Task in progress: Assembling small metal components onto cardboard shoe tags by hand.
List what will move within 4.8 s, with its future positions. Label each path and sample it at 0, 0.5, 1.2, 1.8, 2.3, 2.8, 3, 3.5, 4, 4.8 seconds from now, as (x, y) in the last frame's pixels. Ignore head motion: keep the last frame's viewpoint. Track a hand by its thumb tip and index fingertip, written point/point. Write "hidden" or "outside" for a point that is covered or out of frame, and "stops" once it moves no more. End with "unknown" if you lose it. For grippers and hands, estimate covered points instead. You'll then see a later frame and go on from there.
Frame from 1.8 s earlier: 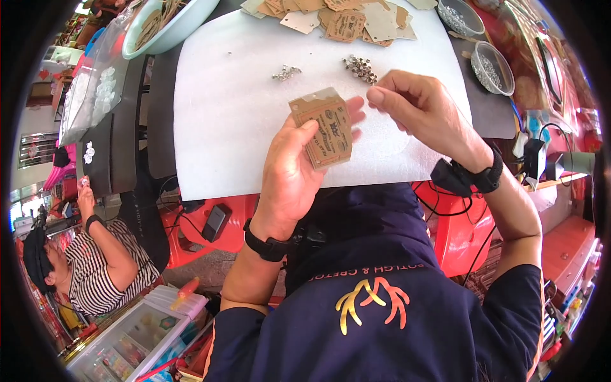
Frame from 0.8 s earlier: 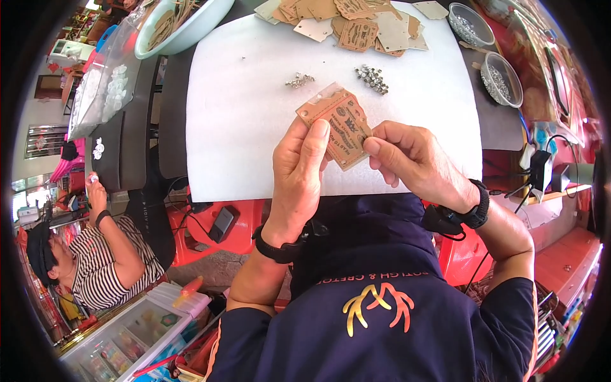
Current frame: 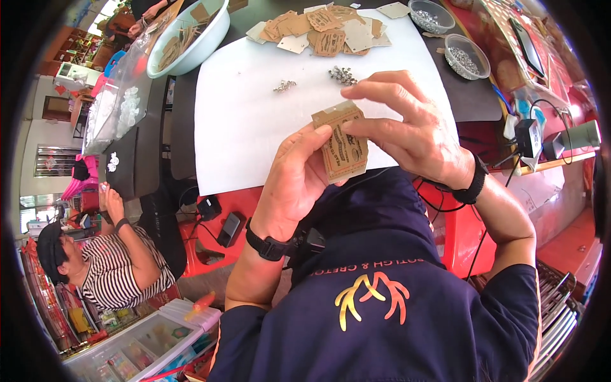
brown printed cardboard tag with pale backing: (341, 141) (343, 133) (326, 108) (309, 98) (326, 112) (325, 106) (327, 114) (330, 115) (331, 119) (338, 125)
left hand: (319, 122)/(346, 117) (326, 143)/(331, 115) (306, 107)/(321, 96) (304, 116)/(301, 87) (314, 125)/(302, 97) (304, 120)/(318, 112) (306, 120)/(320, 116) (293, 122)/(321, 121) (299, 123)/(324, 117) (311, 125)/(326, 123)
right hand: (378, 131)/(356, 120) (365, 134)/(358, 130) (341, 115)/(337, 110) (315, 120)/(317, 105) (348, 97)/(337, 99) (355, 94)/(340, 97) (353, 95)/(347, 92) (359, 99)/(349, 101) (350, 105)/(346, 105) (349, 103)/(345, 104)

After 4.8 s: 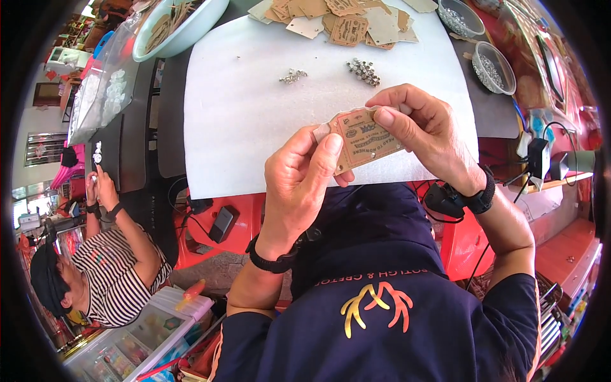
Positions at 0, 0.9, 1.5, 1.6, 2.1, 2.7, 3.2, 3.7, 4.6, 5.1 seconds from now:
brown printed cardboard tag with pale backing: (363, 137) (351, 133) (352, 135) (352, 133) (346, 131) (332, 143) (328, 146) (329, 147) (327, 143) (330, 136)
left hand: (333, 137)/(347, 131) (317, 130)/(335, 126) (300, 126)/(335, 119) (303, 126)/(334, 119) (311, 125)/(333, 121) (314, 134)/(324, 125) (313, 137)/(324, 132) (315, 139)/(327, 134) (311, 136)/(322, 127) (315, 129)/(322, 123)
right hand: (380, 113)/(370, 109) (370, 119)/(371, 115) (371, 108)/(358, 108) (371, 110)/(360, 107) (363, 118)/(362, 112) (392, 92)/(393, 93) (333, 55)/(338, 55) (318, 69)/(325, 67) (341, 81)/(339, 79) (336, 77)/(336, 74)

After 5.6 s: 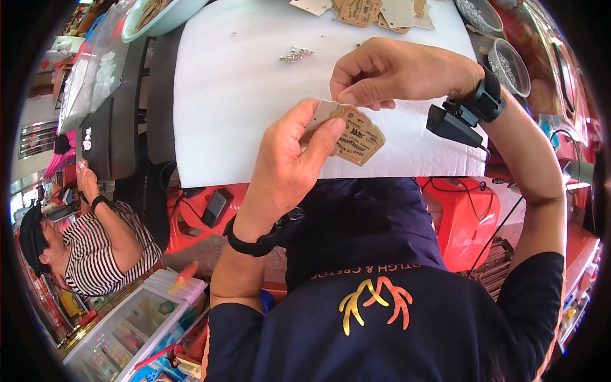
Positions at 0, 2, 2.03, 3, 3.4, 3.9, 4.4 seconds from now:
brown printed cardboard tag with pale backing: (349, 133) (350, 128) (350, 128) (336, 146) stops
small silver rivet post: (337, 102) (351, 106) (351, 104) (337, 119) stops
left hand: (341, 121)/(340, 120) (346, 118)/(345, 108) (343, 117)/(343, 107) (334, 129)/(336, 118) (335, 129)/(337, 119) (333, 124)/(335, 120) (332, 122)/(334, 113)
right hand: (341, 100)/(348, 104) (364, 112)/(359, 106) (362, 110)/(359, 104) (391, 45)/(388, 41) (405, 46)/(409, 44) (424, 44)/(423, 40) (416, 56)/(420, 53)

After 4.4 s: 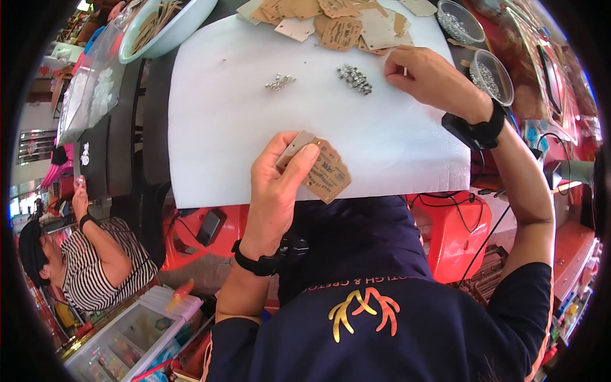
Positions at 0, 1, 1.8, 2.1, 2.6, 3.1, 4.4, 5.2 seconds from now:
brown printed cardboard tag with pale backing: (318, 167) (320, 152) (325, 154) (326, 157) (334, 166) (307, 148) (263, 155) (264, 156)
small silver rivet cap: hidden (326, 133) hidden hidden hidden (298, 119) (253, 132) (253, 132)
left hand: (312, 147)/(315, 138) (319, 141)/(318, 134) (324, 144)/(322, 137) (326, 147)/(321, 146) (335, 156)/(325, 150) (289, 131)/(294, 122) (267, 152)/(271, 138) (269, 155)/(270, 136)
right hand: (395, 75)/(400, 72) (337, 140)/(339, 130) (340, 136)/(342, 127) (344, 144)/(341, 131) (345, 149)/(345, 143) (343, 159)/(347, 171) (303, 72)/(311, 72) (333, 82)/(335, 84)

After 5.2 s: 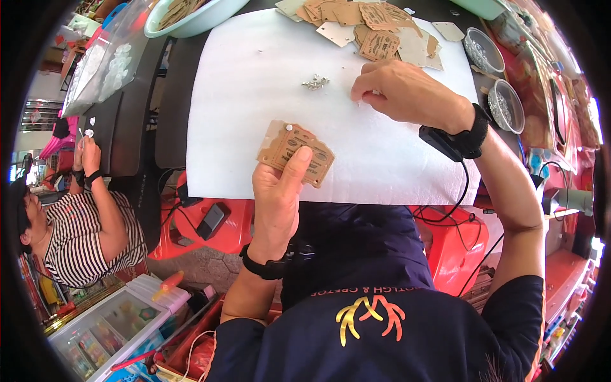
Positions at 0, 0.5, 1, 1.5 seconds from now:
brown printed cardboard tag with pale backing: (297, 153) (300, 151) (304, 148) (320, 142)
small silver rivet cap: (288, 127) (292, 125) (297, 120) (311, 114)
left hand: (303, 152)/(304, 134) (307, 152)/(305, 130) (314, 147)/(312, 126) (331, 141)/(326, 111)
right hand: (368, 91)/(369, 93) (359, 101)/(367, 98) (362, 103)/(367, 110) (377, 113)/(371, 128)

